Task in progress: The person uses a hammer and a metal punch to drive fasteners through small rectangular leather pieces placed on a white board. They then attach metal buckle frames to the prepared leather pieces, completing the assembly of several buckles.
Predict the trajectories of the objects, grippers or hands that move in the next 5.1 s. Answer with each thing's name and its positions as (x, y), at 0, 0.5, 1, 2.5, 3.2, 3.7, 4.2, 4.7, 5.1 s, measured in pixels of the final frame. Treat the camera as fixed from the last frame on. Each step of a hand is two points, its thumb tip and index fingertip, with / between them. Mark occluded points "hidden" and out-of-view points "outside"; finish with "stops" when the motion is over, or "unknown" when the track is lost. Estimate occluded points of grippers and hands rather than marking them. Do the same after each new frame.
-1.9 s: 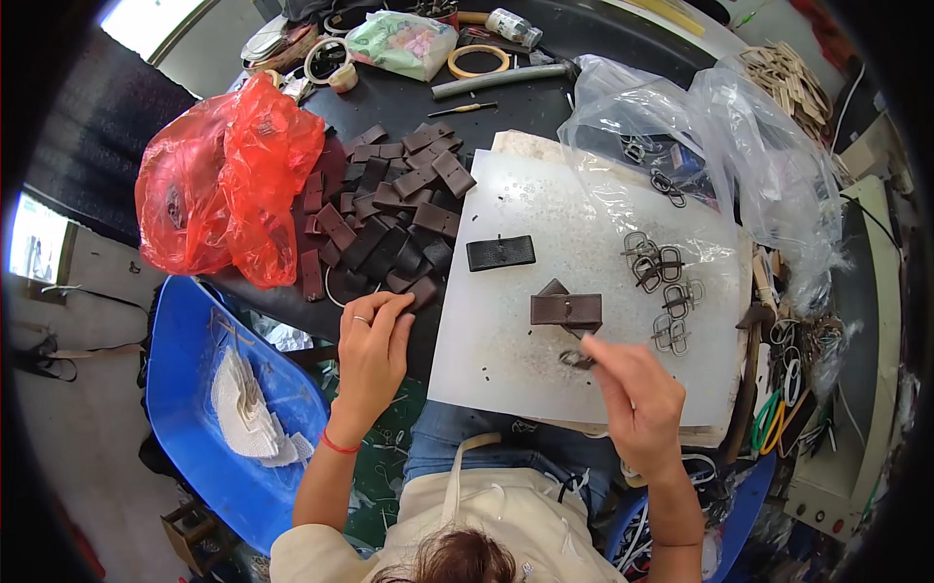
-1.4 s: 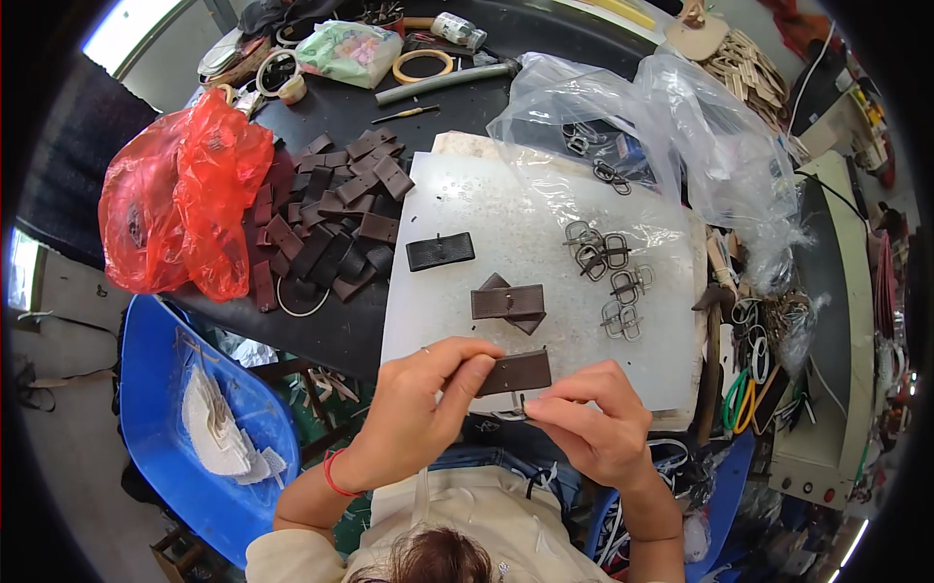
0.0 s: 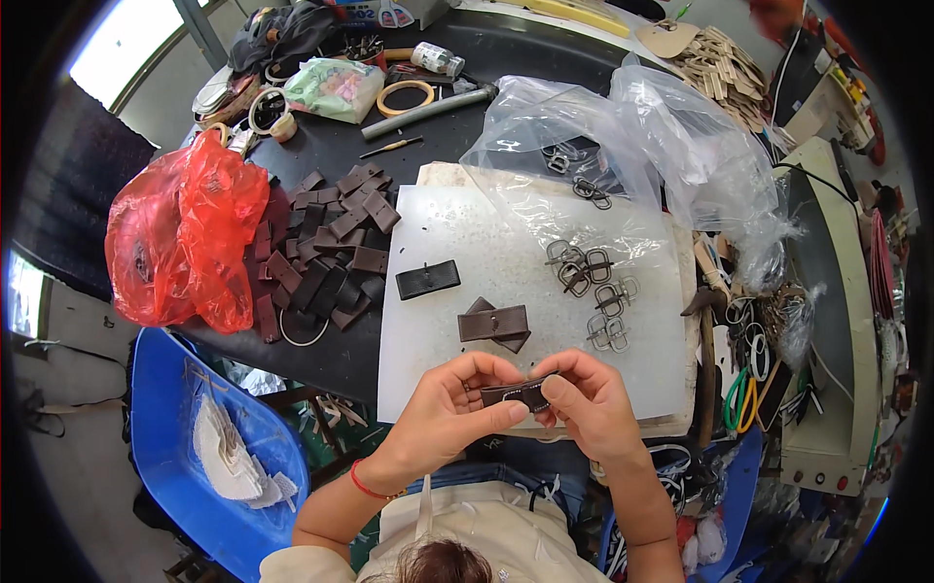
brown leather piece: (517, 395) (521, 387) (510, 400) (490, 345) stops
brown leather piece: hidden hidden hidden hidden hidden (506, 360) (535, 384) (527, 389) (528, 403)
metal buckle frame: (614, 335) (614, 335) (614, 335) (533, 378) (571, 342) (511, 397) (531, 401) (529, 401) (530, 415)
left hand: (521, 410)/(518, 377) (512, 401)/(522, 368) (517, 413)/(518, 373) (517, 376)/(527, 382) (346, 225)/(342, 211) (471, 348)/(493, 351) (510, 382)/(526, 373) (522, 407)/(526, 369) (520, 416)/(528, 389)
right hand: (545, 381)/(535, 376) (548, 387)/(543, 370) (532, 401)/(533, 386) (537, 387)/(542, 362) (568, 360)/(572, 330) (534, 406)/(527, 388) (546, 405)/(543, 388) (541, 403)/(543, 370) (540, 413)/(537, 389)

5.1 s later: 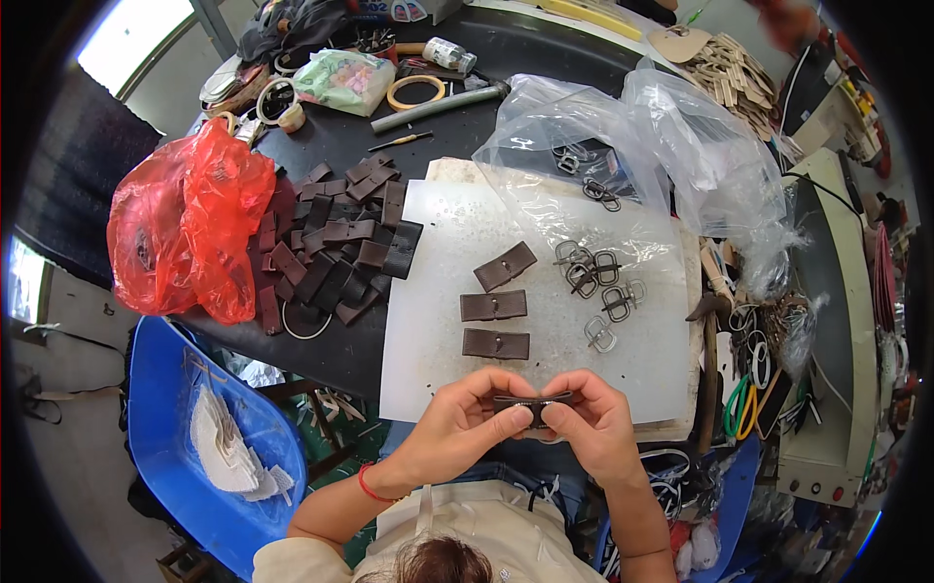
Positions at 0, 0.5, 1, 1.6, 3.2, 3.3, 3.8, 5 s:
brown leather piece: (533, 404) (527, 393) (516, 404) (494, 284) stops
brown leather piece: hidden hidden hidden hidden (248, 327) (322, 326) (518, 390) (526, 404)
metal buckle frame: (600, 334) (600, 334) (600, 334) (585, 349) (498, 402) (501, 411) (523, 412) (530, 411)
left hand: (524, 416)/(532, 389) (518, 404)/(530, 372) (521, 413)/(526, 380) (534, 341)/(543, 299) (238, 326)/(239, 320) (310, 345)/(311, 325) (508, 405)/(515, 375) (521, 427)/(523, 385)
right hand: (543, 414)/(541, 389) (544, 402)/(552, 368) (537, 401)/(542, 376) (596, 356)/(602, 339) (522, 409)/(513, 392) (520, 419)/(517, 404) (540, 423)/(539, 404) (540, 407)/(535, 388)

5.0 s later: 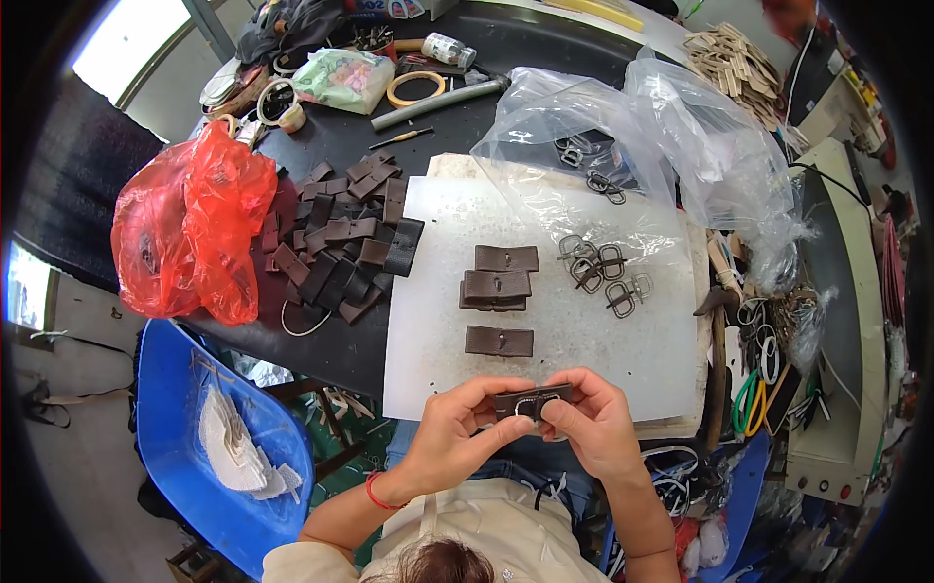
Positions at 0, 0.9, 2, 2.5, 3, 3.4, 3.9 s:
brown leather piece: (531, 401) (521, 408) (521, 324) (513, 320) stops
metal buckle frame: (620, 299) (620, 299) (620, 299) (620, 299) (620, 299) (626, 296) (548, 390)
left hand: (527, 425)/(529, 382) (528, 420)/(531, 386) (512, 332)/(522, 304) (499, 306)/(505, 272) outside outside (537, 394)/(544, 375)
right hand: (546, 404)/(541, 385) (550, 409)/(546, 393) (633, 373)/(639, 353) unknown

